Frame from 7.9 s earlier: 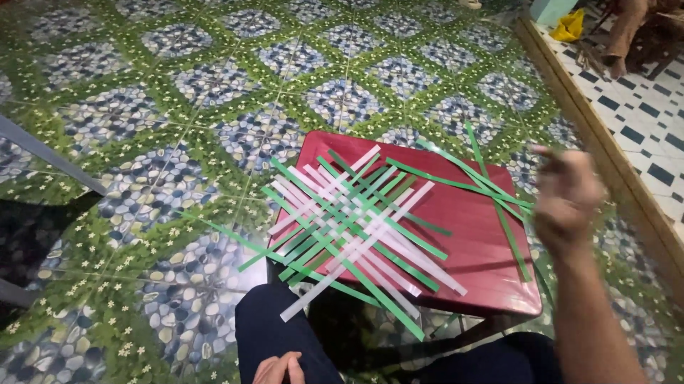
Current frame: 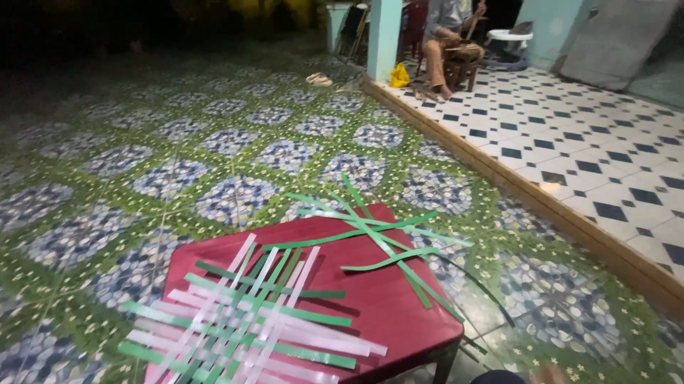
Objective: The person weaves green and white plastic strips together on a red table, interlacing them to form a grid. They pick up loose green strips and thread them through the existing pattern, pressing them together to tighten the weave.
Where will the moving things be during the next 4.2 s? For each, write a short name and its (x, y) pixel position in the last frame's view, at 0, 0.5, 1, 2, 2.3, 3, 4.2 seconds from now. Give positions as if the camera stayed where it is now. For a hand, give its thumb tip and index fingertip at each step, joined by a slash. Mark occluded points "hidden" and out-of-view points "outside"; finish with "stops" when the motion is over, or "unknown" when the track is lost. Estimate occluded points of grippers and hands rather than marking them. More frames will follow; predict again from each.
woven green and white strip mat: (233, 323) (233, 323) (244, 327) (250, 326) (249, 329) (255, 332) (255, 334)
long green plastic strip: (355, 233) (355, 233) (360, 243) (354, 241) (349, 230) (309, 207) (408, 245)
right hand: (524, 331)/(533, 322) (374, 228)/(372, 205) (368, 243)/(366, 242) (348, 236)/(349, 245) (331, 225)/(334, 230) (300, 201)/(297, 196) (346, 259)/(353, 252)

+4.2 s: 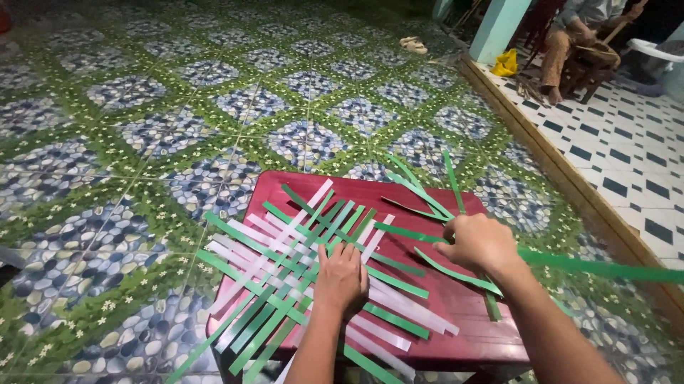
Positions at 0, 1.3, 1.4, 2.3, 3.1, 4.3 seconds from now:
long green plastic strip: (524, 257) (470, 267) (471, 267) (475, 282) (507, 296) (481, 286)
left hand: (361, 267)/(357, 263) (382, 235)/(385, 224) (378, 237)/(383, 223) (379, 240)/(382, 217) (377, 235)/(377, 211) (358, 229)/(361, 224)
right hand: (440, 245)/(445, 240) (423, 243)/(424, 239) (423, 243)/(422, 242) (412, 247)/(411, 249) (407, 248)/(405, 259) (410, 238)/(400, 231)

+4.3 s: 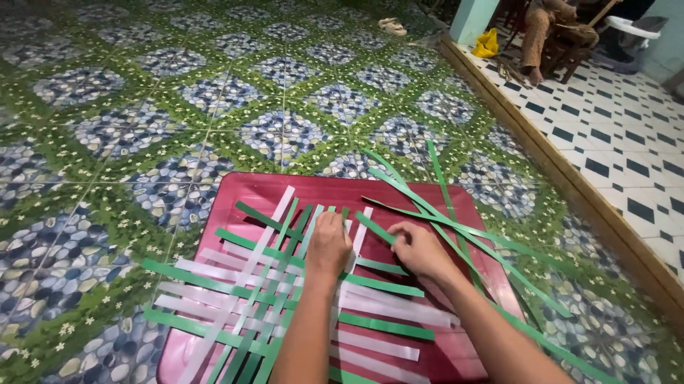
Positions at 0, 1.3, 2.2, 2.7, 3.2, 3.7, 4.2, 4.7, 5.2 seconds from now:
long green plastic strip: (476, 295) (431, 254) (416, 248) (416, 244) (429, 252) (451, 267) (445, 261) (443, 262) (437, 263)
left hand: (338, 233)/(342, 227) (345, 230)/(341, 230) (347, 228)/(342, 231) (346, 224)/(344, 229) (352, 236)/(343, 231) (352, 238)/(342, 230) (337, 225)/(329, 218) (313, 215)/(316, 210) (305, 240)/(312, 211)
right hand: (396, 243)/(385, 236) (346, 237)/(349, 233) (344, 234)/(349, 215) (349, 230)/(349, 223) (356, 217)/(354, 213) (363, 233)/(359, 229) (362, 235)/(359, 232) (360, 235)/(356, 232) (353, 247)/(353, 231)

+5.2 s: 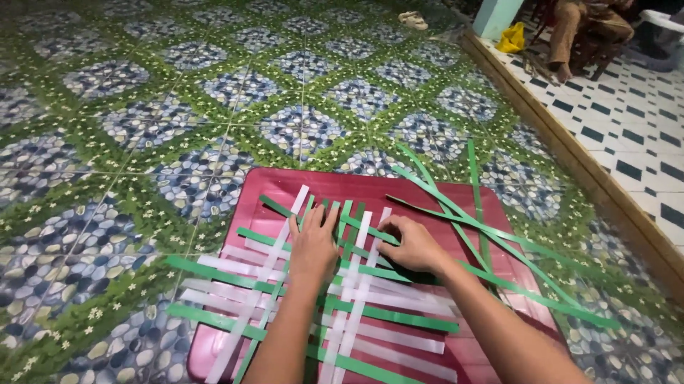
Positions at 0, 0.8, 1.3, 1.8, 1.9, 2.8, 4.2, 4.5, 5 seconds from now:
long green plastic strip: (466, 267) (442, 258) (434, 258) (429, 263) (428, 262) (430, 265) (424, 263) (426, 265) (430, 267)
left hand: (329, 238)/(336, 209) (324, 234)/(323, 231) (323, 232)/(323, 233) (319, 230)/(319, 232) (321, 228)/(320, 231) (322, 229)/(320, 231) (321, 233)/(321, 230) (325, 242)/(323, 227) (349, 268)/(335, 237)
right hand: (378, 246)/(378, 230) (383, 250)/(372, 237) (381, 254)/(366, 240) (381, 257)/(365, 244) (383, 257)/(366, 245) (366, 269)/(367, 244) (361, 257)/(365, 240) (361, 268)/(367, 243) (361, 264)/(368, 241)

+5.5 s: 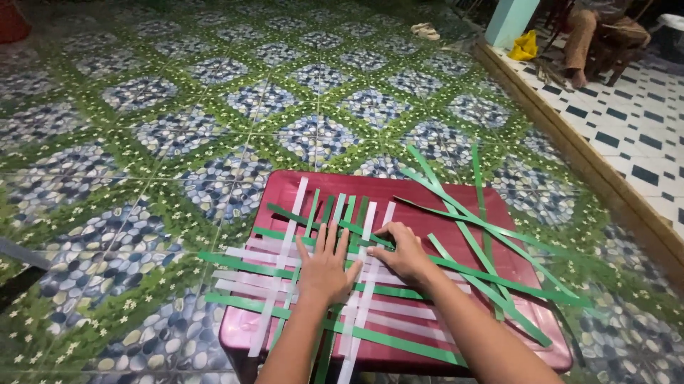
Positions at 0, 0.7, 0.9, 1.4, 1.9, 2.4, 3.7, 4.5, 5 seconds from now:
long green plastic strip: (433, 259) (434, 250) (432, 250) (427, 249) (424, 252) (422, 251) (411, 230) stops
right hand: (371, 252)/(376, 235) (380, 236)/(378, 228) (381, 235)/(380, 224) (353, 223)/(353, 212) (358, 219)/(363, 217) (363, 212)/(362, 208) (354, 229)/(358, 214) (346, 225)/(346, 219) (344, 227)/(351, 223)

